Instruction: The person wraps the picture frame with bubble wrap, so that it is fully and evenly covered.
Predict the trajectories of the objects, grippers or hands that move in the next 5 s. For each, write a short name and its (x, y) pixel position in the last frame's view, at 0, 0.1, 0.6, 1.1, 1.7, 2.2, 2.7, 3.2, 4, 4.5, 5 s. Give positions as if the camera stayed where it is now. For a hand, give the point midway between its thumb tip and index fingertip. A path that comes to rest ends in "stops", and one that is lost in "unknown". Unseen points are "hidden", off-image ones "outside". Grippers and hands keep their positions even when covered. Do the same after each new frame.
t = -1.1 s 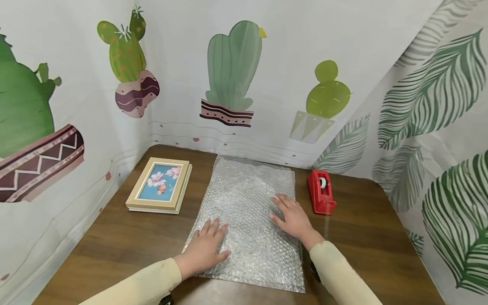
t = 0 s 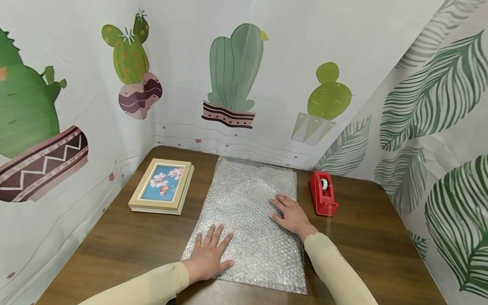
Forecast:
clear bubble wrap: (250, 220) (251, 220) (250, 220) (250, 222) (250, 224) (248, 225) (246, 227) (243, 228) stops
right hand: (272, 208) (272, 208) (272, 208) (272, 209) (272, 212) (271, 215) (270, 220) (268, 226) (275, 218) (274, 220) (272, 225)

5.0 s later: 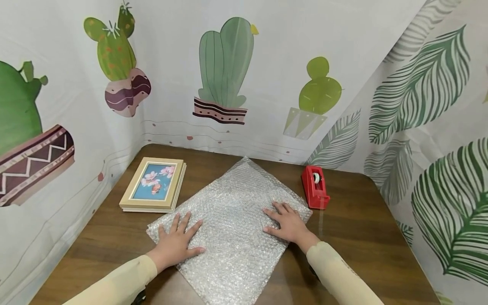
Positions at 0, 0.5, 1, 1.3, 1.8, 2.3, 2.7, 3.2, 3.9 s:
left hand: (203, 237) (203, 235) (203, 235) (203, 235) (203, 235) (175, 195) (128, 171) (123, 176) (125, 185)
right hand: (266, 220) (266, 220) (266, 221) (266, 220) (266, 220) (268, 213) (238, 184) (205, 187) (185, 193)

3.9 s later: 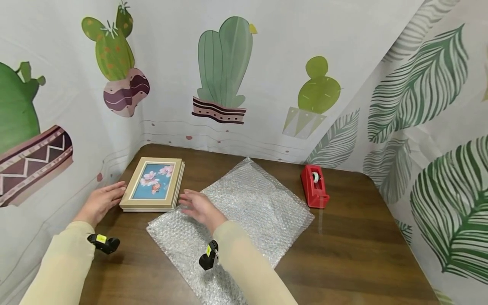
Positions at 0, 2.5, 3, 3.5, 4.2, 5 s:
wooden picture frame with blue floral print: (153, 181) (163, 174) (184, 175) (202, 178) (222, 191) (234, 208)
right hand: (185, 193) (183, 190) (204, 193) (225, 196) (244, 210) (256, 229)

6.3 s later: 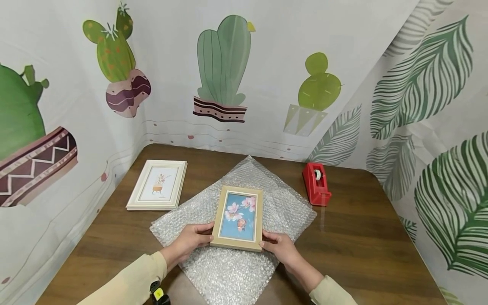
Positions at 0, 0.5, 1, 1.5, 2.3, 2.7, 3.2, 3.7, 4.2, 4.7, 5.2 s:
right hand: (261, 238) (261, 240) (260, 241) (260, 240) (249, 268) (241, 290) (239, 297) outside (242, 300) (243, 293) (242, 287)

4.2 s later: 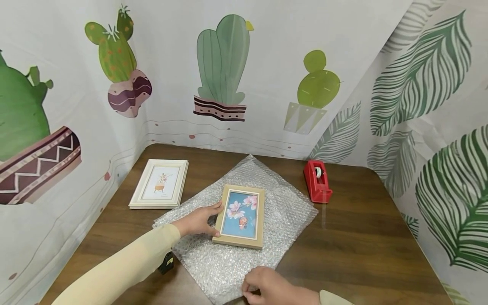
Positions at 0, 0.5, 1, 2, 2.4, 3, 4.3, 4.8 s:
clear bubble wrap: (239, 223) (238, 222) (238, 222) (239, 213) stops
left hand: (223, 222) (222, 221) (222, 222) (219, 218) (218, 212) (221, 215) (221, 207) (221, 206)
right hand: (243, 296) (245, 289) (244, 283) (246, 225) (244, 224) (245, 231) (248, 222) (249, 219)

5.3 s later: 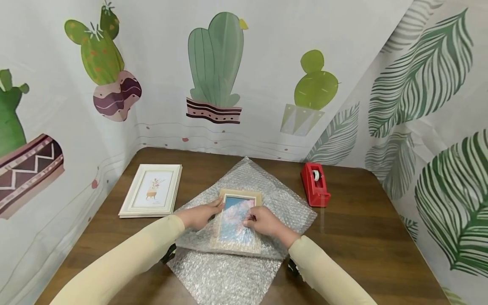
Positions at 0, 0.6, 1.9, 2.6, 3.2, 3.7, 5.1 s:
left hand: (216, 213) (217, 213) (239, 236) (242, 233) (242, 233) (243, 233) (246, 241)
right hand: (246, 226) (246, 227) (248, 222) (265, 186) (269, 179) (258, 176) (249, 197)

